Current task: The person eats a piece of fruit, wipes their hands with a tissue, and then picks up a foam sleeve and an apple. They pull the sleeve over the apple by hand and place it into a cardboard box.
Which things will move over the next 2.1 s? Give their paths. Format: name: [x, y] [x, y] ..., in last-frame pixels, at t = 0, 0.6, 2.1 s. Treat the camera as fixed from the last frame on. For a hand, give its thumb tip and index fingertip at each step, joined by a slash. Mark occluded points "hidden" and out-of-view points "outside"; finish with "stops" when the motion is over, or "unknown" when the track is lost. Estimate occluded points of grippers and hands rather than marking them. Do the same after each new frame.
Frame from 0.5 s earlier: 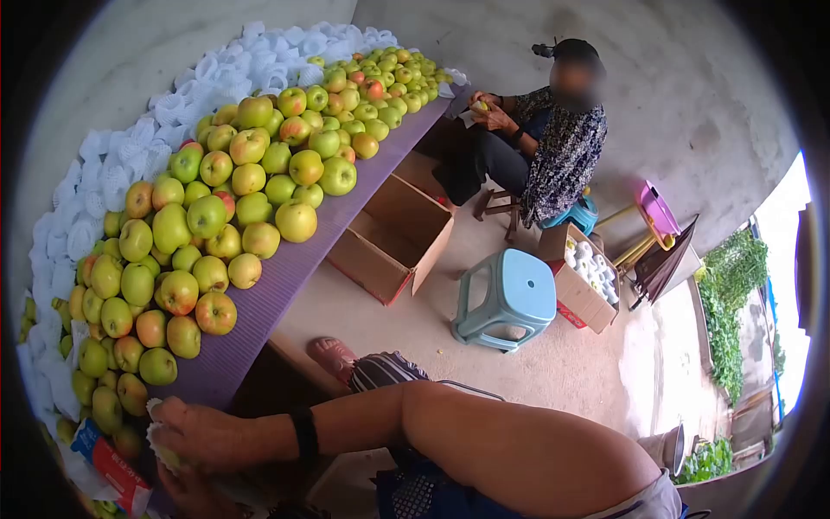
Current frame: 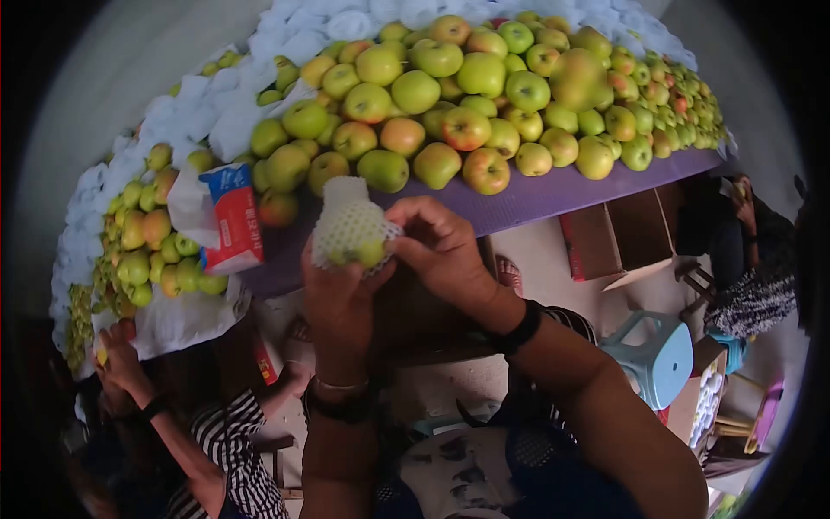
green apple: [355, 243] [349, 243] [372, 266]
white foam net sleeve: [350, 226] [341, 225] [374, 260]
left hand: [353, 264]/[334, 225] [352, 269]/[323, 231] [375, 271]/[355, 229]
right hand: [390, 244]/[392, 222] [381, 260]/[387, 228] [390, 237]/[383, 219]

